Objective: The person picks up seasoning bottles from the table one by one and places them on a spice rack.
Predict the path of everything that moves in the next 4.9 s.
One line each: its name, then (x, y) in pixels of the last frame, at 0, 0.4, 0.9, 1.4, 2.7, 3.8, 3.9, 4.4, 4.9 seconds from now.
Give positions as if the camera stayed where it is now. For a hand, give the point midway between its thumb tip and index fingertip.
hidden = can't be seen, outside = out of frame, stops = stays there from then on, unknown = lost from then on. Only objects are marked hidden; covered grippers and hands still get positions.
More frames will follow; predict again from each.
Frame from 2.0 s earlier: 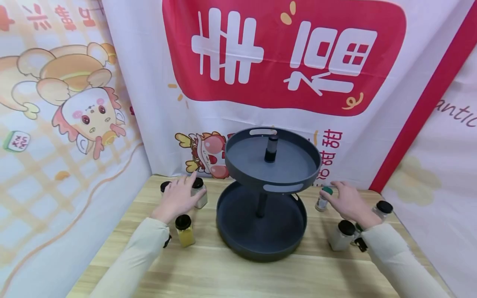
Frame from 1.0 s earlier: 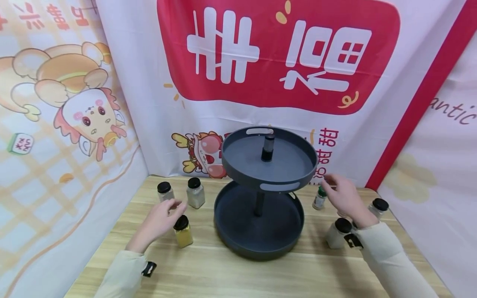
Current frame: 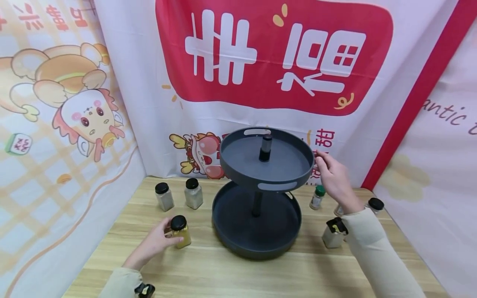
yellow spice bottle with black cap: (180, 232) (181, 232) (181, 232) (181, 231) (183, 188) (189, 162) (190, 161) (195, 151) (200, 144)
left hand: (178, 227) (178, 227) (181, 228) (180, 225) (184, 181) (189, 157) (190, 154) (195, 143) (199, 134)

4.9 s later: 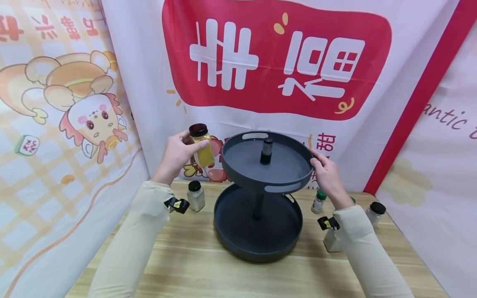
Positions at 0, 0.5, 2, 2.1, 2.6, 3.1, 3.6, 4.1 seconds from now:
yellow spice bottle with black cap: (202, 146) (209, 137) (234, 135) (234, 136) (235, 139) (235, 142) stops
left hand: (202, 136) (210, 129) (234, 127) (235, 128) (236, 133) (235, 135) stops

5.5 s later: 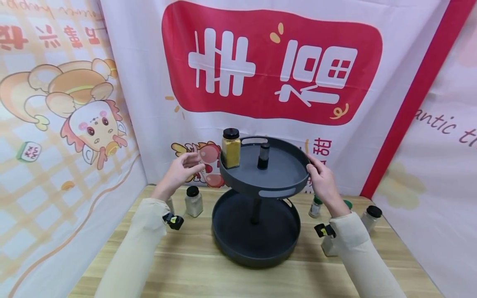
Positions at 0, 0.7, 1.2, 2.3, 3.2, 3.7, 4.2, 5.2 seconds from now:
left hand: (198, 159) (172, 172) (158, 182) (154, 195) (163, 198) stops

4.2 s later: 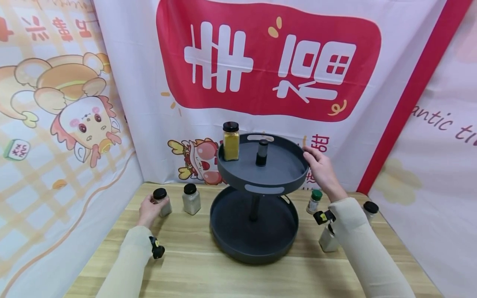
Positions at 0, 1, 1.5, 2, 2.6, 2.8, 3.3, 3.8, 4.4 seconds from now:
gray spice bottle with black cap: (162, 203) (163, 202) (163, 202) (162, 200) (158, 193) (161, 190) (167, 179) (173, 170) (182, 161)
left hand: (159, 198) (161, 198) (161, 198) (160, 195) (158, 188) (159, 185) (166, 174) (173, 165) (181, 158)

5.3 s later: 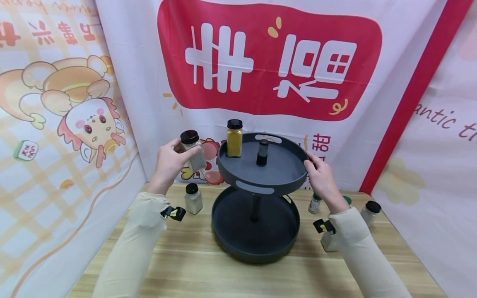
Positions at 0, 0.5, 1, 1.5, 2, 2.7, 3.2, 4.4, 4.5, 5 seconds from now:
gray spice bottle with black cap: (194, 151) (200, 146) (203, 140) (209, 138) (217, 138) (226, 141) (229, 146) (229, 150) stops
left hand: (194, 145) (200, 140) (203, 133) (208, 129) (217, 130) (226, 134) (228, 143) (228, 148) stops

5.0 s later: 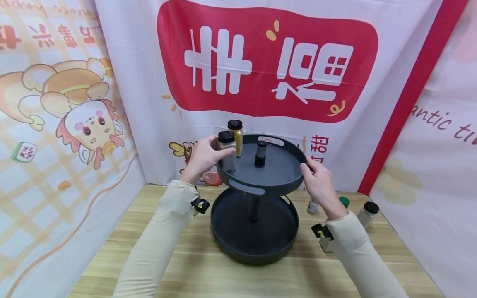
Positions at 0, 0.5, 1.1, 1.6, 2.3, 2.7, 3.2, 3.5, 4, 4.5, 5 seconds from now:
left hand: (226, 149) (217, 145) (192, 167) (181, 184) (185, 197) (187, 196) (189, 194) stops
right hand: (300, 158) (299, 158) (299, 155) (299, 153) (298, 148) stops

